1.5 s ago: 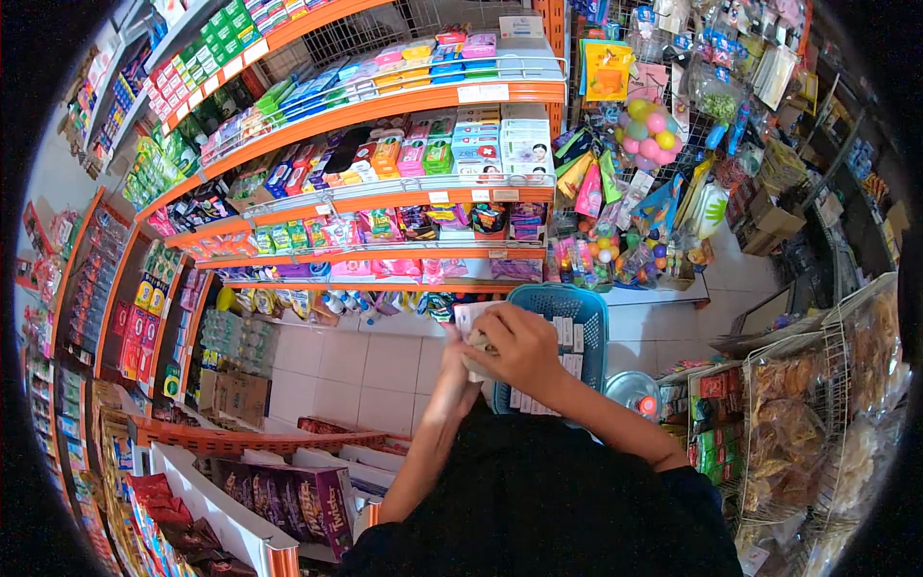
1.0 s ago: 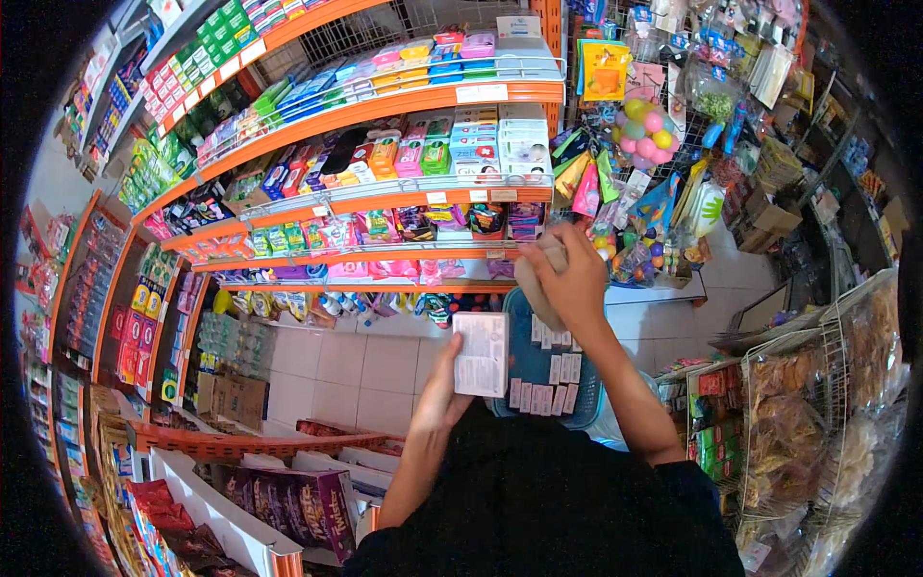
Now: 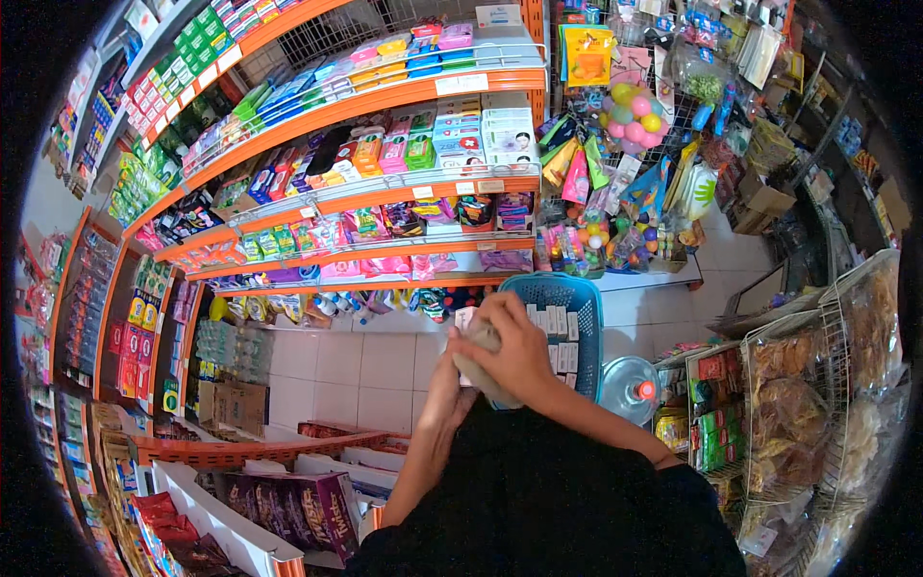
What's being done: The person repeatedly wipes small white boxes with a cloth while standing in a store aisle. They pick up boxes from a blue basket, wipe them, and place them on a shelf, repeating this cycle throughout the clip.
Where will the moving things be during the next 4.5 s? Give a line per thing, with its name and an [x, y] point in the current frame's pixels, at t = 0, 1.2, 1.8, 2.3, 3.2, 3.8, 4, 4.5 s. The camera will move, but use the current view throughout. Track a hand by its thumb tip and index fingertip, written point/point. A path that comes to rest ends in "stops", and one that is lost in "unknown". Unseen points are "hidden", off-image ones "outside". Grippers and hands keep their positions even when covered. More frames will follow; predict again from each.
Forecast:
beige wiping cloth: [480, 361] [497, 361] [510, 273] [488, 299] [411, 319] [417, 290] stops
small white soap box: [467, 335] [455, 325] [473, 352] [499, 363] outside [483, 13] stops
left hand: [448, 329]/[478, 324] [421, 325]/[450, 305] [438, 327]/[478, 317] [465, 330]/[496, 329] [409, 318]/[414, 312] [401, 295]/[410, 284] stops
right hand: [459, 339]/[482, 315] [475, 369]/[498, 346] [484, 282]/[508, 260] [503, 282]/[505, 270] [577, 37]/[571, 11] [514, 25]/[511, 10] stops

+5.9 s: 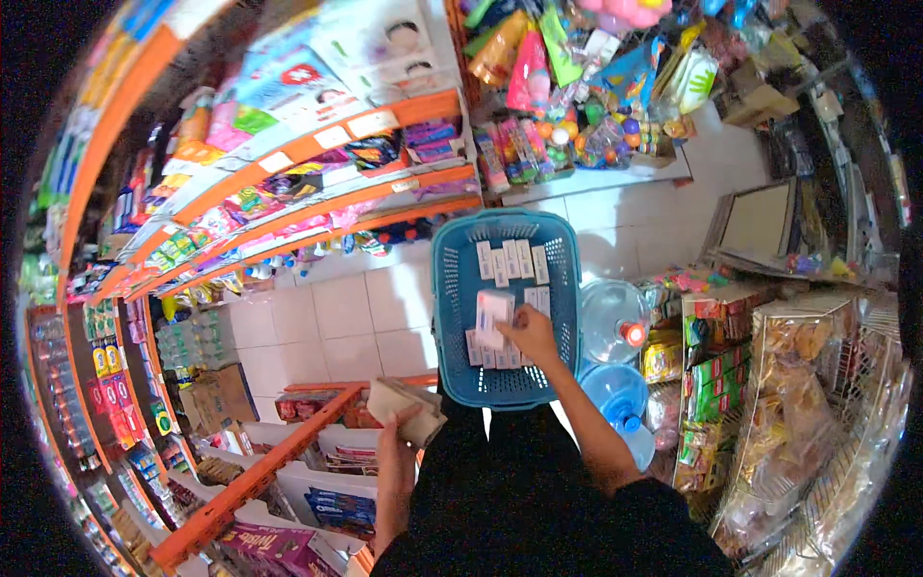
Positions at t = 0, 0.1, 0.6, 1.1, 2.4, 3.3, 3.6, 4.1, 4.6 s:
beige wiping cloth: [405, 410] [411, 400] [456, 382] [453, 484] [478, 403] [424, 458] [405, 492] [410, 490] [401, 492]
small white soap box: [493, 319] [477, 365] [471, 484] [417, 455] [418, 466] [412, 487] [362, 450] [377, 477] [377, 472]
left hand: [392, 416]/[418, 407] [400, 415]/[429, 400] [488, 480]/[479, 423] [365, 424]/[420, 374] [377, 427]/[429, 393] [371, 448]/[421, 411] [327, 435]/[376, 395] [344, 440]/[362, 412] [337, 439]/[375, 409]
right hand: [497, 330]/[515, 323] [490, 369]/[501, 354] [482, 394]/[480, 339] [432, 473]/[453, 426] [435, 403]/[501, 306] [392, 450]/[419, 378] [374, 480]/[383, 417] [385, 487]/[385, 427] [363, 489]/[373, 428]

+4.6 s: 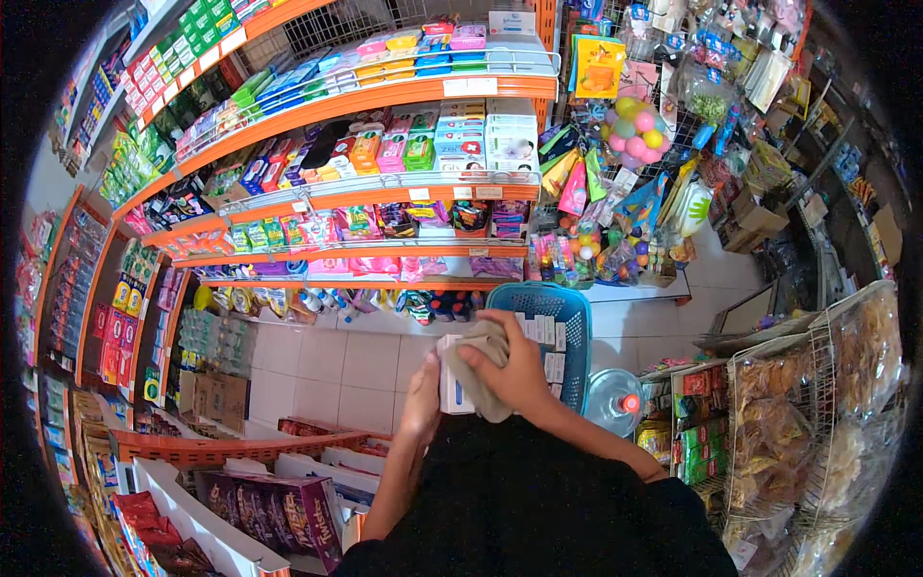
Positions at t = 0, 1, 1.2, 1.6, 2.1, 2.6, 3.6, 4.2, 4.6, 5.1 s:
beige wiping cloth: [483, 369] [490, 366] [514, 321] [475, 331] [443, 339] [414, 370] [438, 344] [432, 345] [434, 353] [421, 404]
small white soap box: [454, 378] [459, 382] [473, 392] [473, 378] [522, 255] [520, 18] [500, 20] [505, 19] hidden hidden
left hand: [428, 353]/[455, 350] [434, 351]/[464, 346] [458, 368]/[484, 361] [451, 358]/[477, 354] [425, 348]/[460, 334] [405, 373]/[425, 363] [431, 349]/[443, 344] [427, 349]/[438, 346] [426, 354]/[436, 352] [409, 407]/[421, 403]
right hand: [462, 355]/[482, 316] [478, 362]/[496, 314] [499, 314]/[529, 279] [513, 329]/[511, 321] [541, 275]/[553, 250] [547, 29]/[549, 12] [522, 30]/[520, 17] [537, 27]/[532, 13] [611, 237]/[606, 236] [544, 378]/[555, 368]

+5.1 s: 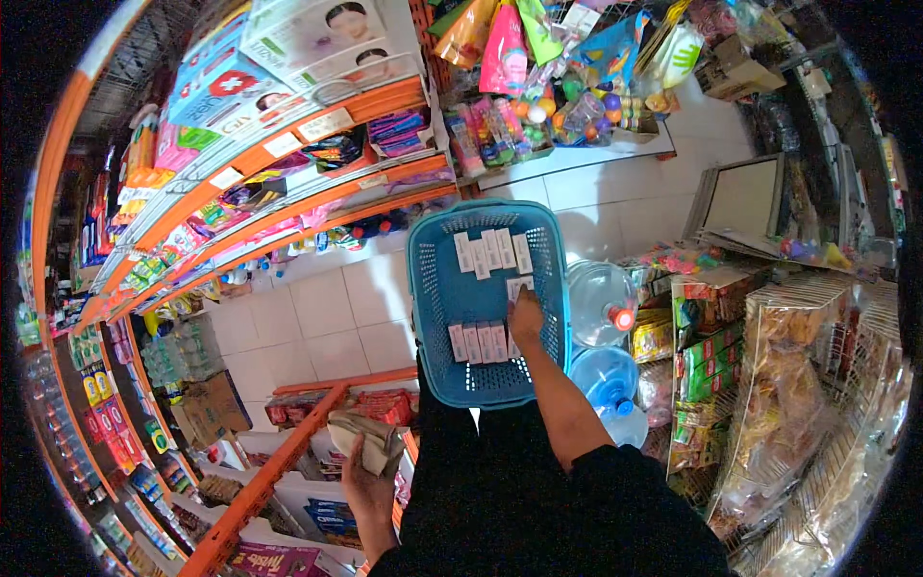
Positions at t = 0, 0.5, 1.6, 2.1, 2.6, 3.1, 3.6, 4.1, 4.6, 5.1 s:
beige wiping cloth: [366, 439] [371, 447] [424, 400] [399, 492] [412, 453] [433, 513] [374, 573] [416, 506] [379, 479] [442, 563]
small white soap box: [513, 290] [506, 290] [429, 535] [425, 528] [436, 550] [411, 574] [324, 533] [329, 498] [401, 569] [420, 559]
left hand: [353, 454]/[367, 431] [351, 462]/[369, 439] [442, 500]/[438, 444] [361, 471]/[420, 414] [432, 507]/[433, 446] [441, 533]/[411, 485] [280, 499]/[307, 446] [276, 473]/[300, 428] [349, 526]/[379, 465] [368, 509]/[402, 464]
right hand: [512, 304]/[524, 288] [502, 307]/[508, 286] [451, 395]/[437, 339] [375, 500]/[393, 458] [372, 460]/[402, 415] [365, 522]/[370, 472] [349, 576]/[362, 543] [387, 502]/[413, 496] [351, 486]/[365, 460] [409, 570]/[442, 546]

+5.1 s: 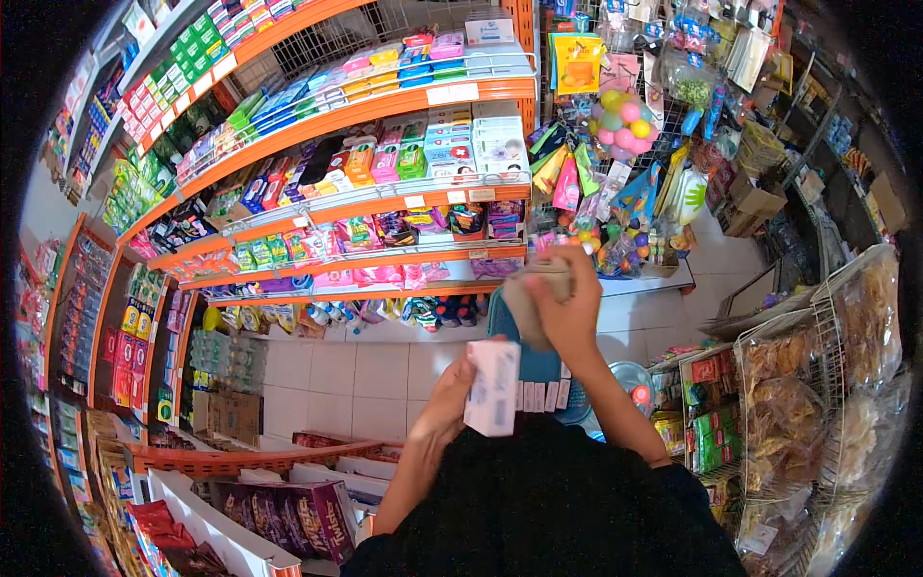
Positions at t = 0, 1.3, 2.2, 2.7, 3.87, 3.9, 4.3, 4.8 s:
beige wiping cloth: [534, 299] [518, 291] [500, 308] [513, 322] [525, 332] [528, 327] [520, 316] [457, 297]
small white soap box: [492, 387] [502, 371] [481, 376] [469, 325] [499, 377] [502, 373] [479, 358] [489, 337]
left hand: [465, 353]/[489, 350] [498, 378]/[479, 325] [458, 338]/[484, 335] [457, 330]/[477, 314] [502, 379]/[486, 333] [504, 382]/[487, 329] [453, 331]/[491, 322] [445, 330]/[478, 318]
right hand: [521, 286]/[541, 268] [505, 288]/[527, 263] [480, 311]/[501, 279] [492, 319]/[522, 293] [504, 308]/[522, 287] [509, 303]/[526, 285] [522, 296]/[535, 273] [500, 342]/[508, 317]

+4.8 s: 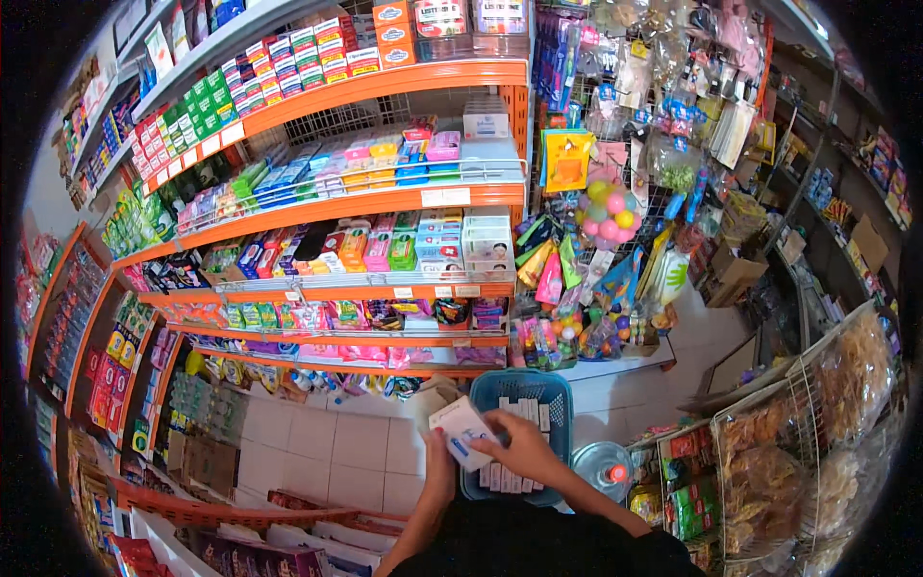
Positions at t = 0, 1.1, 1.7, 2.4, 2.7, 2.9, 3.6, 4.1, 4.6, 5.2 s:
beige wiping cloth: [437, 395] [405, 419] [405, 418] [404, 424] [415, 425] [421, 442] [407, 481] [483, 429] [509, 402] [493, 436]
small white soap box: [466, 433] [482, 134] stops
small white soap box: [545, 439] [545, 439] [545, 439] [545, 439] [545, 439] [545, 439] [546, 448] [472, 463] [477, 454] [459, 453]
left hand: [425, 425]/[456, 413] [400, 418]/[413, 418] [400, 420]/[412, 418] [402, 422]/[411, 422] [411, 423]/[420, 422] [415, 440]/[423, 439] [402, 478]/[408, 477] [481, 462]/[478, 454] [483, 457]/[484, 437] [427, 427]/[464, 416]
right hand: [476, 441]/[484, 417] [499, 134]/[499, 120] [498, 130]/[498, 121] [502, 126]/[495, 115] [574, 204]/[567, 195] [569, 363]/[566, 361] [542, 456]/[547, 460] [490, 465]/[494, 458] [523, 383]/[527, 368] [486, 432]/[491, 411]

